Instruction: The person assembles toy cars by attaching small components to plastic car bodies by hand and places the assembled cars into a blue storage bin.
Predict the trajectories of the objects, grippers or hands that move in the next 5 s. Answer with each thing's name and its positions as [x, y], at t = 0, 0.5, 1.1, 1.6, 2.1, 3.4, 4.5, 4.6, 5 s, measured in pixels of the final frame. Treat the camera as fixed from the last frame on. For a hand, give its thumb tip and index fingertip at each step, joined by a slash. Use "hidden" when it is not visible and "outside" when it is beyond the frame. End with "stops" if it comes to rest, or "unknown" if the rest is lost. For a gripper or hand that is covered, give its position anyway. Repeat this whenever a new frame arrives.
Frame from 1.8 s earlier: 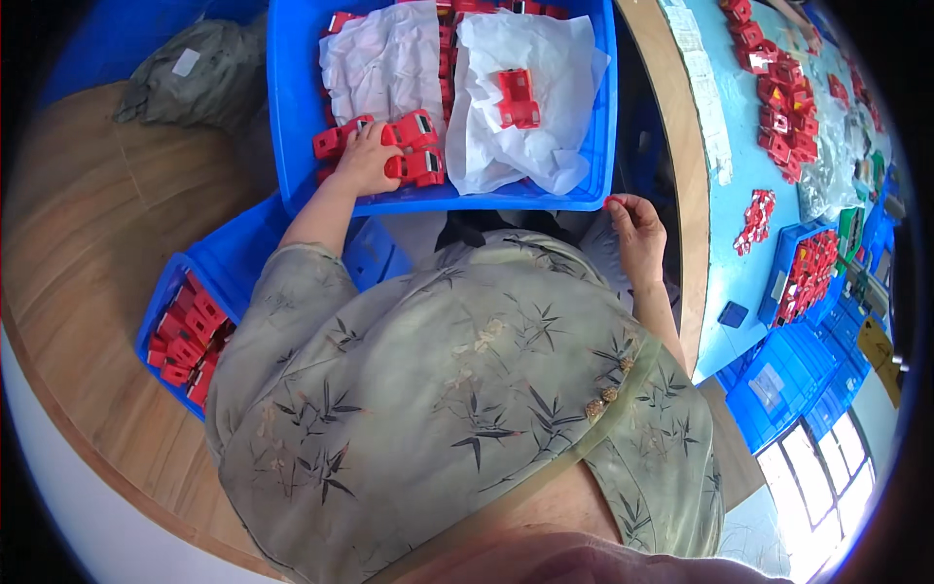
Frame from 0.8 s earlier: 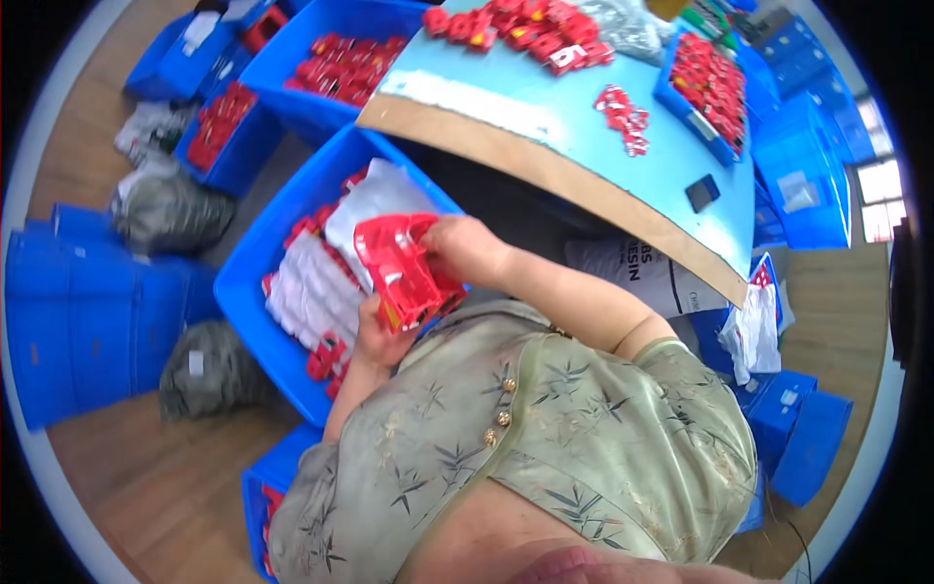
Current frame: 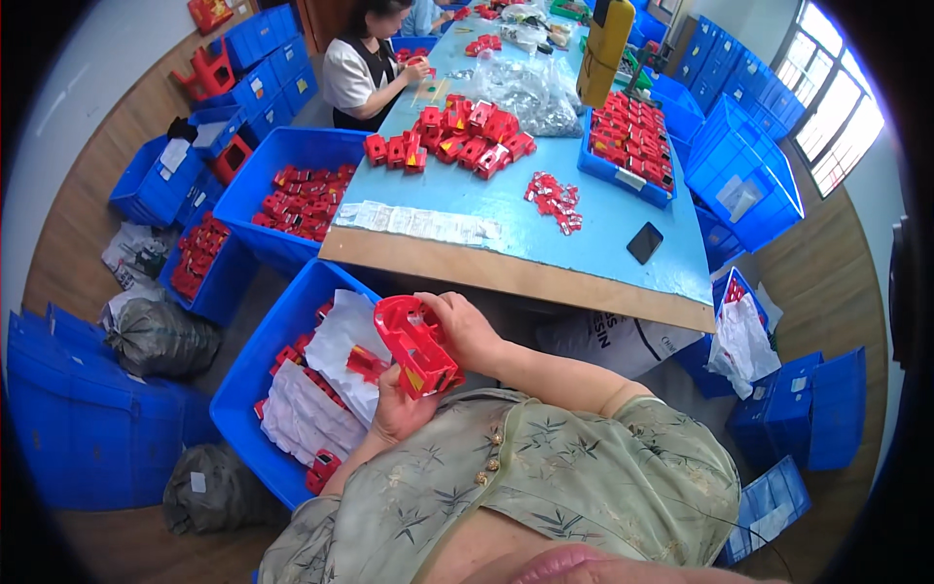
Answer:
pair of red toy car bodies: [417, 345] [418, 346] [411, 340] [446, 317] [460, 307] [464, 281] [409, 318] [412, 322] [418, 328]
small red plastic component: hidden hidden hidden hidden hidden [563, 230] [422, 291] [407, 302] hidden
left hand: [398, 362]/[429, 336] [401, 362]/[431, 340] [397, 352]/[424, 334] [440, 334]/[452, 323] [449, 305]/[463, 304] [452, 280]/[468, 279] [378, 333]/[408, 306] [384, 335]/[411, 309] [406, 333]/[428, 316]
right hand: [429, 339]/[420, 296] [427, 348]/[418, 300] [442, 334]/[442, 291] [453, 331]/[451, 292] [536, 265]/[537, 253] [553, 233]/[556, 226] [432, 294]/[429, 286] [422, 306]/[417, 297] [421, 326]/[407, 310]

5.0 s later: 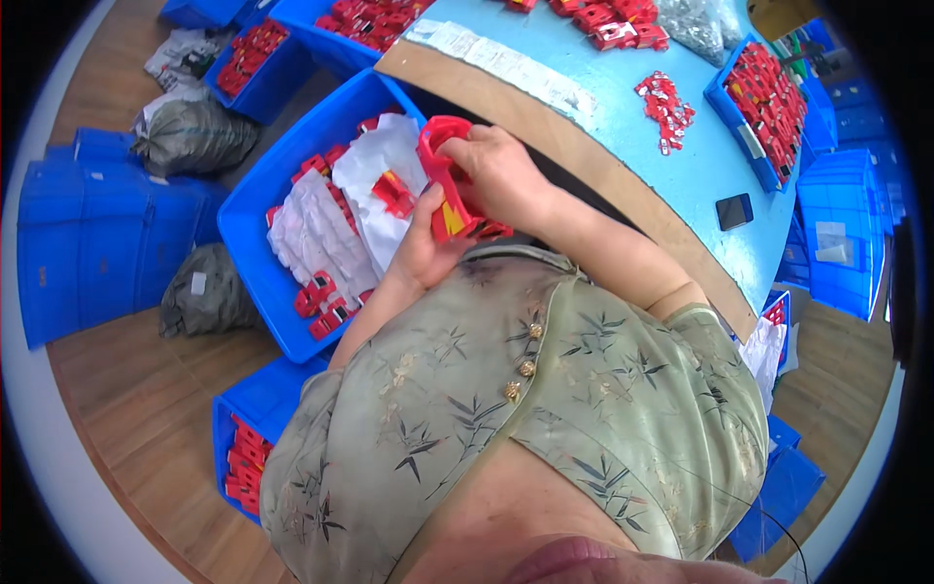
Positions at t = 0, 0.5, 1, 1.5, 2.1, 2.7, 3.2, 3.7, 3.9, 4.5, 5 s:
pair of red toy car bodies: [454, 181] [477, 187] [507, 180] [577, 143] [564, 39] [579, 12] [576, 8] stops
small red plastic component: hidden hidden hidden hidden hidden hidden hidden hidden hidden [657, 149] [634, 140]
left hand: [435, 184]/[472, 170] [449, 175]/[492, 170] [490, 169]/[520, 170] [552, 132]/[572, 143] [576, 52]/[550, 44] [593, 27]/outside [586, 26]/[579, 5] [579, 23]/[576, 13] [579, 26]/[573, 1] [545, 55]/[533, 17] [452, 128]/[437, 100]
right hand: [457, 181]/[446, 157] [464, 172]/[455, 101] [498, 166]/[509, 104] [584, 155]/[615, 110] [637, 190]/[641, 180] [638, 194]/[640, 184] [638, 194]/[639, 185] [638, 192]/[640, 184] [639, 191]/[641, 183] [651, 152]/[661, 145] [648, 140]/[644, 148]

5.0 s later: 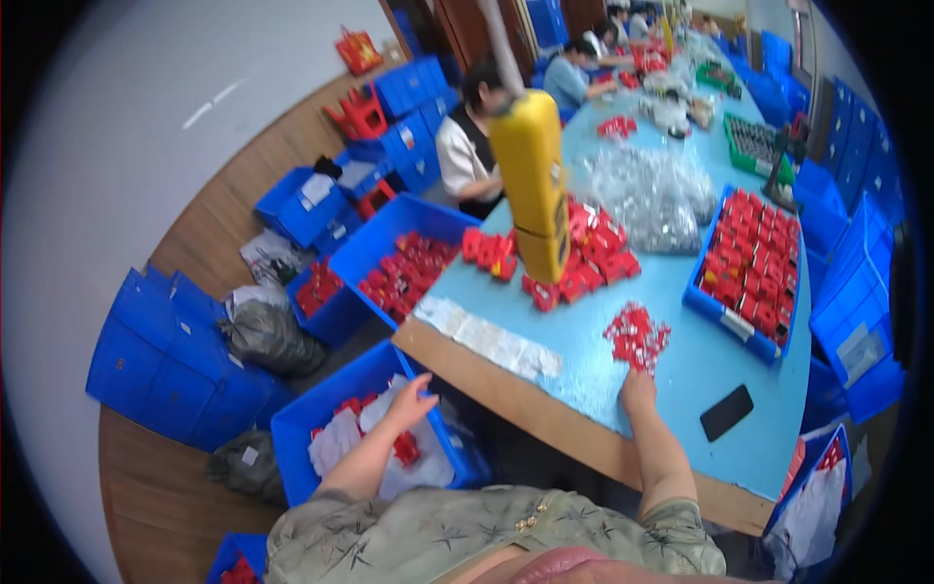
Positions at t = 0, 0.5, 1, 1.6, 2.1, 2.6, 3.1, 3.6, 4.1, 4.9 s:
small red plastic component: [604, 383] [574, 383] [465, 417] [407, 436] [396, 428] [386, 428] [378, 439] [382, 443] [388, 452] [431, 456]
left hand: [436, 399]/[427, 375] [428, 413]/[425, 393] [469, 432]/[481, 410] [416, 440]/[424, 431] [396, 429]/[406, 426] [392, 427]/[403, 427] [392, 430]/[403, 429] [390, 441]/[400, 442] [395, 448]/[406, 451] [429, 466]/[436, 458]
right hand: [632, 372]/[631, 380] [576, 386]/[572, 384] [466, 419]/[469, 410] [412, 441]/[415, 438] [391, 433]/[395, 414] [381, 441]/[383, 421] [371, 463]/[366, 445] [386, 461]/[378, 446] [390, 470]/[384, 456] [428, 463]/[431, 457]

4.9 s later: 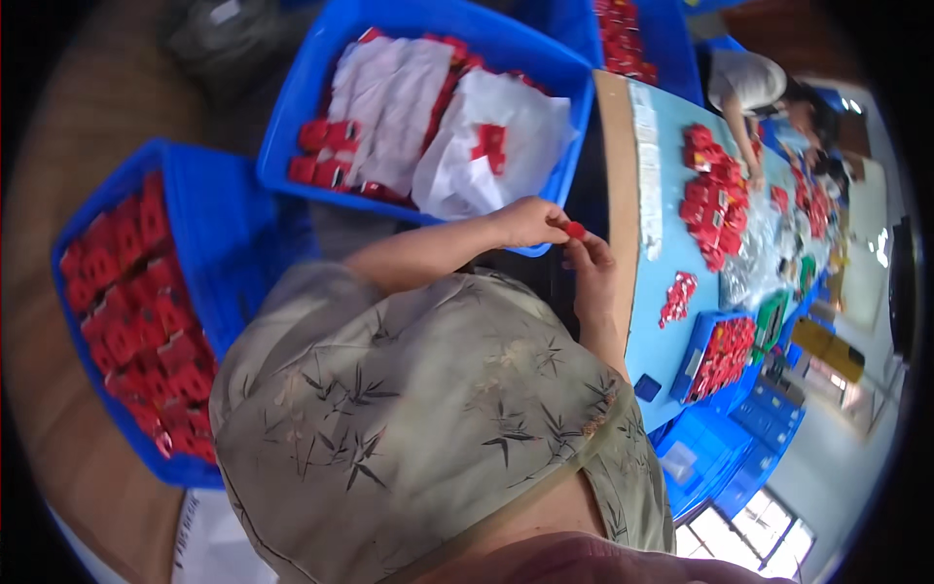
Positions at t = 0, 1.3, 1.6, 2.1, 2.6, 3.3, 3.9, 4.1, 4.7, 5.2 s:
pair of red toy car bodies: [324, 153] [336, 150] [337, 132] [476, 118] [588, 193] [666, 298] [678, 344] [685, 340] [690, 341] [699, 351]
small red plastic component: [574, 231] [524, 220] [516, 207] [492, 124] hidden hidden hidden hidden hidden hidden
small red plastic component: hidden hidden hidden hidden hidden hidden hidden hidden [650, 313] [675, 297]
left hand: [564, 238]/[564, 229] [307, 178]/[324, 158] [311, 172]/[319, 147] [372, 122]/[440, 121] [491, 148]/[523, 169] [596, 226]/[601, 244] [635, 276]/[623, 289] [648, 276]/[634, 287] [658, 285]/[645, 286] [650, 268]/[647, 274]
right hand: [572, 237]/[572, 231] [525, 223]/[525, 220] [517, 210]/[515, 207] [492, 142]/[496, 130] [542, 183]/[569, 165] [599, 250]/[647, 235] [610, 293]/[640, 278] [637, 310]/[644, 311] [650, 313]/[654, 313] [671, 307]/[674, 293]

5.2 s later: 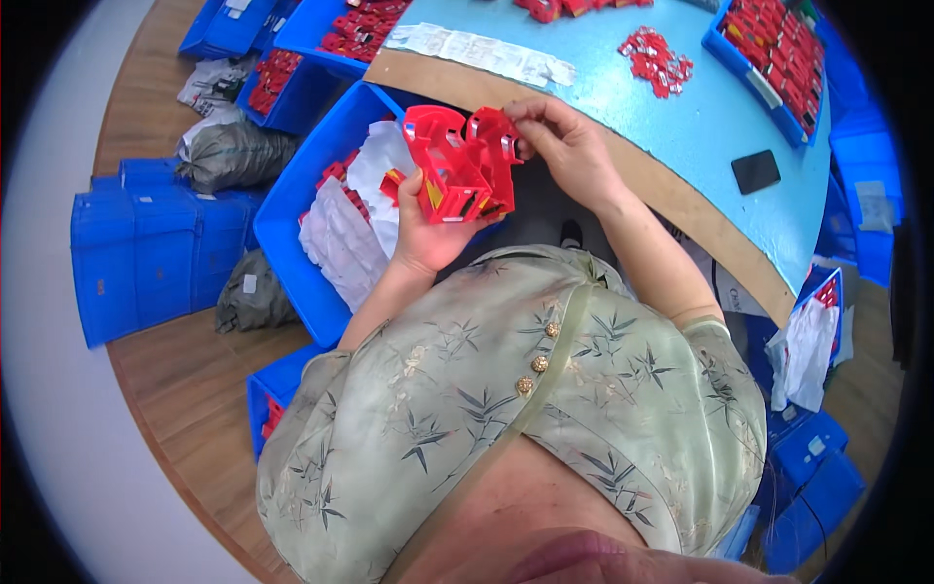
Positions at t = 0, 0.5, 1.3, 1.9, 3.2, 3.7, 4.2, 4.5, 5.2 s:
pair of red toy car bodies: [460, 162] [408, 200] [416, 214] [446, 218] [517, 163] [480, 173] [442, 192] [403, 221] [313, 266]
yellow power strip: hidden hidden hidden hidden hidden hidden [132, 29] [41, 196] hidden
small red plastic component: [509, 117] [398, 181] hidden hidden hidden hidden hidden hidden hidden
left hand: [412, 166]/[468, 145] [364, 214]/[417, 182] [389, 222]/[430, 199] [415, 220]/[460, 204] [487, 157]/[536, 157] [443, 173]/[489, 160] [408, 197]/[459, 174] [369, 230]/[411, 196] [289, 280]/[306, 241]
right hand: [519, 127]/[508, 115] [422, 193]/[409, 182] [399, 204]/[369, 157] [426, 209]/[406, 156] [588, 45]/outside outside [165, 112]/[171, 29] [70, 263]/[63, 182] unknown

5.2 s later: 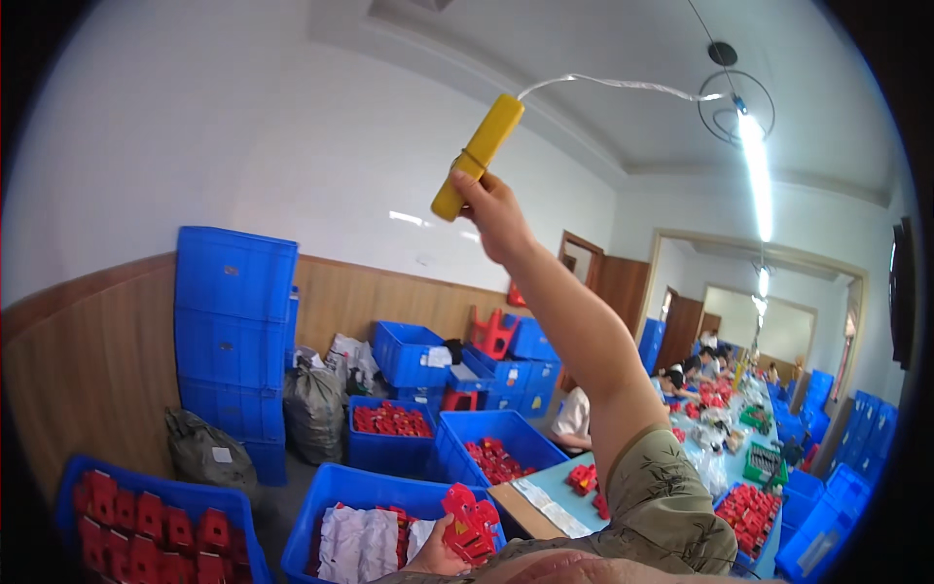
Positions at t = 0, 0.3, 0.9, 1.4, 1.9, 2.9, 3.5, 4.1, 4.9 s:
pair of red toy car bodies: [470, 524] [440, 515] [409, 501] [418, 511] [470, 527] [586, 547] [588, 537] [557, 517] [631, 475]
yellow power strip: [477, 158] [461, 62] outside [504, 18] [497, 235] [622, 413] [619, 460] stops
left hand: [453, 514]/[477, 512] [422, 507]/[445, 502] [390, 494]/[413, 488] [395, 500]/[418, 499] [448, 517]/[478, 518] [579, 534]/[587, 547] [591, 530]/[586, 541] [568, 524]/[546, 519] [624, 489]/[630, 473]
right hand: [459, 171]/[453, 175] [437, 64]/[433, 79] outside/[483, 16] [487, 10]/[482, 36] [526, 289]/[523, 273] [670, 456]/[676, 437] [616, 583]/[616, 579] outside outside

